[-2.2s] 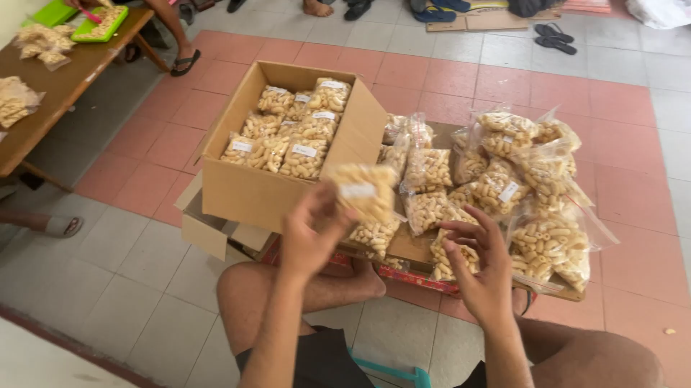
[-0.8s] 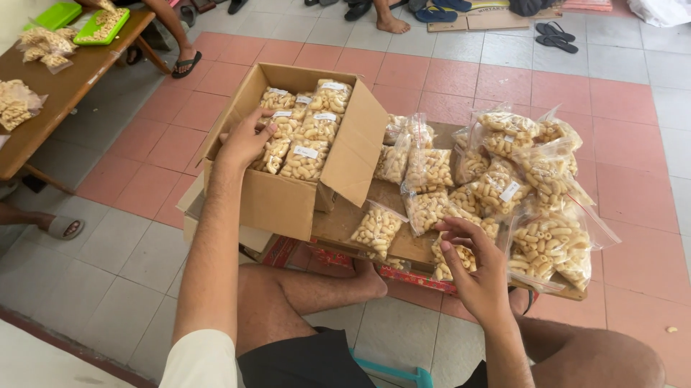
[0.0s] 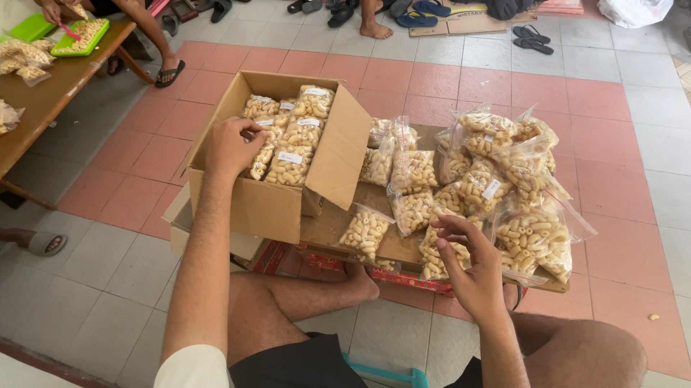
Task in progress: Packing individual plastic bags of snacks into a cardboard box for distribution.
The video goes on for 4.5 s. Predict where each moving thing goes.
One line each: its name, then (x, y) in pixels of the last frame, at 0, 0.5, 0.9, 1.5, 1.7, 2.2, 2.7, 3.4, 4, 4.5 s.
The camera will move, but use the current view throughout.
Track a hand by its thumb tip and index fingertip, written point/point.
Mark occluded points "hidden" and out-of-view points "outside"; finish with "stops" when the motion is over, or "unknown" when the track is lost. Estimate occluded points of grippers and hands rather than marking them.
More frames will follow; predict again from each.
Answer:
labeled clear bag of snacks: (365, 231) (365, 231) (365, 231) (365, 231) (367, 225) (404, 208) (407, 198) (438, 233) (434, 241) (431, 241)
left hand: (265, 136)/(264, 133) (265, 137)/(264, 133) (263, 126)/(263, 130) (319, 170)/(328, 156) (319, 171)/(327, 161) (325, 176)/(328, 170) (401, 220)/(394, 204) (426, 245)/(420, 233) stops
right hand: (438, 238)/(439, 216) (437, 239)/(438, 217) (440, 236)/(440, 215) (375, 266)/(366, 244) (368, 262)/(362, 239) (406, 239)/(423, 215) (415, 250)/(435, 211) (440, 242)/(442, 231) (446, 239)/(436, 236) (448, 237)/(435, 236)

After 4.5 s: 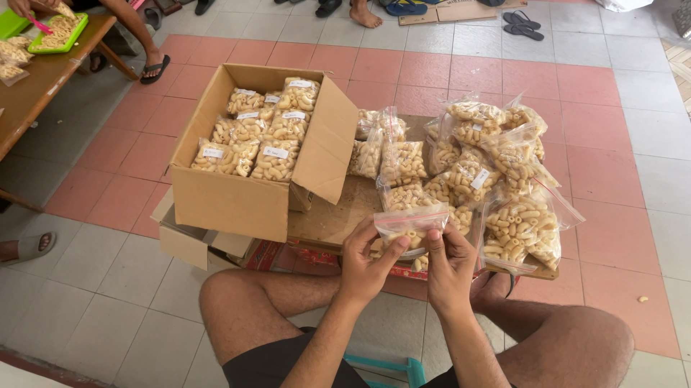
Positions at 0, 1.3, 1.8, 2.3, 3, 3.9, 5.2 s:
labeled clear bag of snacks: (410, 231) (405, 233) (404, 232) (405, 233) (406, 229) (412, 236) (418, 243)
left hand: (411, 238)/(404, 223) (403, 230)/(401, 230) (401, 231)/(399, 233) (403, 232)/(399, 226) (397, 231)/(398, 232) (411, 233)/(405, 230) (402, 241)/(378, 196)
right hand: (433, 227)/(421, 225) (423, 233)/(413, 229) (422, 233)/(410, 231) (424, 230)/(410, 226) (416, 230)/(403, 229) (408, 245)/(406, 218) (390, 282)/(405, 222)

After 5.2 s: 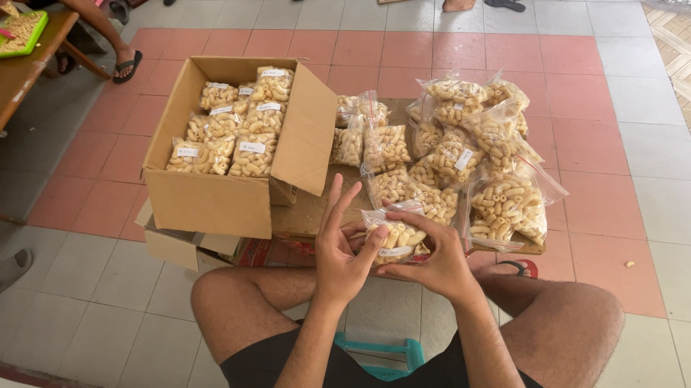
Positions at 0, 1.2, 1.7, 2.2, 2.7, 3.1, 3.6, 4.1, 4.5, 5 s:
labeled clear bag of snacks: (395, 234) (398, 234) (399, 226) (397, 222) (257, 131) (221, 74) (238, 83) (241, 85) (241, 78) (237, 86)
left hand: (383, 231)/(357, 187) (391, 246)/(385, 220) (400, 247)/(384, 212) (402, 241)/(385, 206) (250, 147)/(212, 137) (213, 69)/(197, 62) (231, 75)/(224, 77) (235, 81)/(232, 87) (276, 98)/(271, 83) (284, 108)/(284, 82)
right hand: (375, 272)/(386, 211) (373, 262)/(397, 219) (385, 247)/(409, 204) (383, 245)/(413, 198) (395, 232)/(420, 185) (399, 223)/(406, 194) (398, 219)/(403, 194) (396, 218)/(398, 195) (408, 212)/(410, 193) (444, 206)/(449, 189)

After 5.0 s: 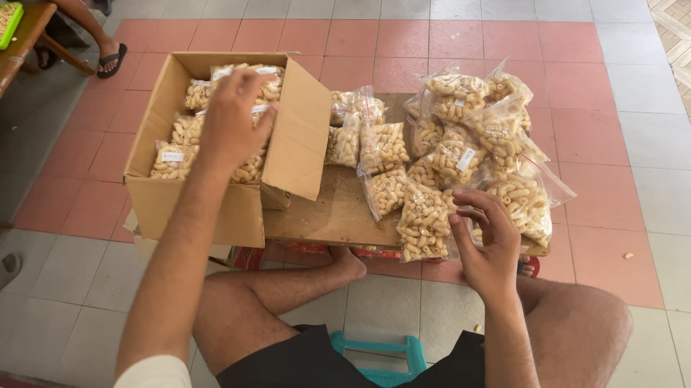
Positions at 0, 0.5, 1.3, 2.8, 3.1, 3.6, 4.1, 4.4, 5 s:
labeled clear bag of snacks: (425, 210) (422, 212) (418, 213) (392, 247) (410, 239) (406, 237) (395, 240) (396, 243) (396, 246)
left hand: (277, 107)/(276, 79) (285, 168)/(319, 122) (292, 167)/(318, 131) (397, 245)/(393, 233) (405, 248)/(384, 217) (401, 236)/(393, 228) (397, 238)/(386, 230) stops
right hand: (451, 213)/(457, 195) (419, 232)/(423, 198) (424, 222)/(420, 202) (402, 245)/(404, 226) (427, 226)/(424, 230) (415, 227)/(413, 231) (401, 231)/(398, 237) stops

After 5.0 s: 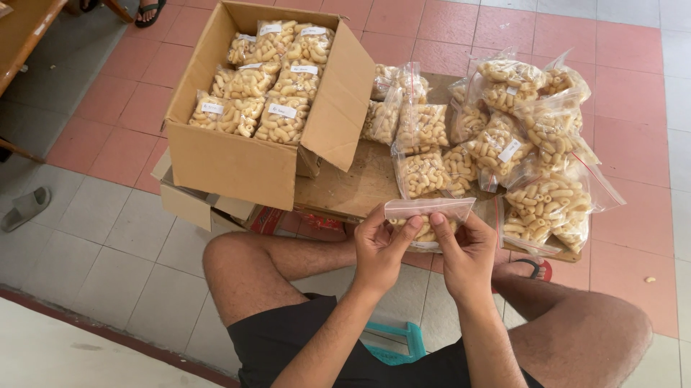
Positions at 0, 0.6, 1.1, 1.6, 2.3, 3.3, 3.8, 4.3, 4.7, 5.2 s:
labeled clear bag of snacks: (428, 223) (428, 225) (428, 225) (427, 224) (435, 216) (426, 216) (418, 221) (417, 215) (415, 214) (411, 223)
left hand: (422, 218)/(415, 210) (423, 220)/(417, 211) (422, 220)/(417, 210) (420, 217)/(414, 208) (426, 216)/(418, 211) (405, 207)/(405, 218) (386, 202)/(399, 222) (387, 205)/(387, 213) (382, 199)/(387, 212) (374, 198)/(382, 212)
right hand: (431, 209)/(429, 217) (431, 209)/(429, 218) (432, 211)/(430, 217) (431, 209)/(430, 215) (448, 212)/(460, 196) (419, 229)/(429, 194) (405, 243)/(422, 200) (406, 241)/(417, 203) (401, 239)/(419, 197) (392, 250)/(416, 211)

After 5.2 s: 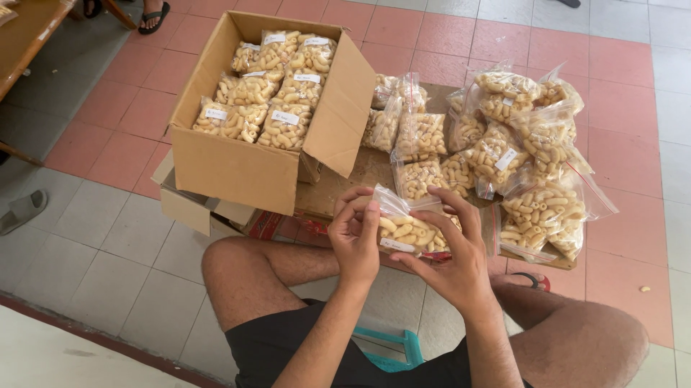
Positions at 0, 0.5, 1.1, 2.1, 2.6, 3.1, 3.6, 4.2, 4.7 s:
labeled clear bag of snacks: (410, 227) (407, 230) (406, 229) (407, 204) (227, 129) (213, 44) (241, 40) (247, 49) (240, 47)
left hand: (374, 202)/(382, 216) (374, 197)/(376, 207) (391, 243)/(391, 206) (406, 235)/(386, 193) (237, 155)/(200, 125) (208, 53)/(192, 31) (238, 37)/(219, 22) (235, 62)/(243, 39) (261, 75)/(243, 77)
right hand: (391, 253)/(415, 215) (390, 256)/(414, 216) (409, 259)/(422, 218) (417, 232)/(428, 205) (426, 225)/(427, 201) (423, 224)/(420, 204) (442, 219)/(436, 206) (463, 220)/(458, 212) (466, 222)/(461, 214)

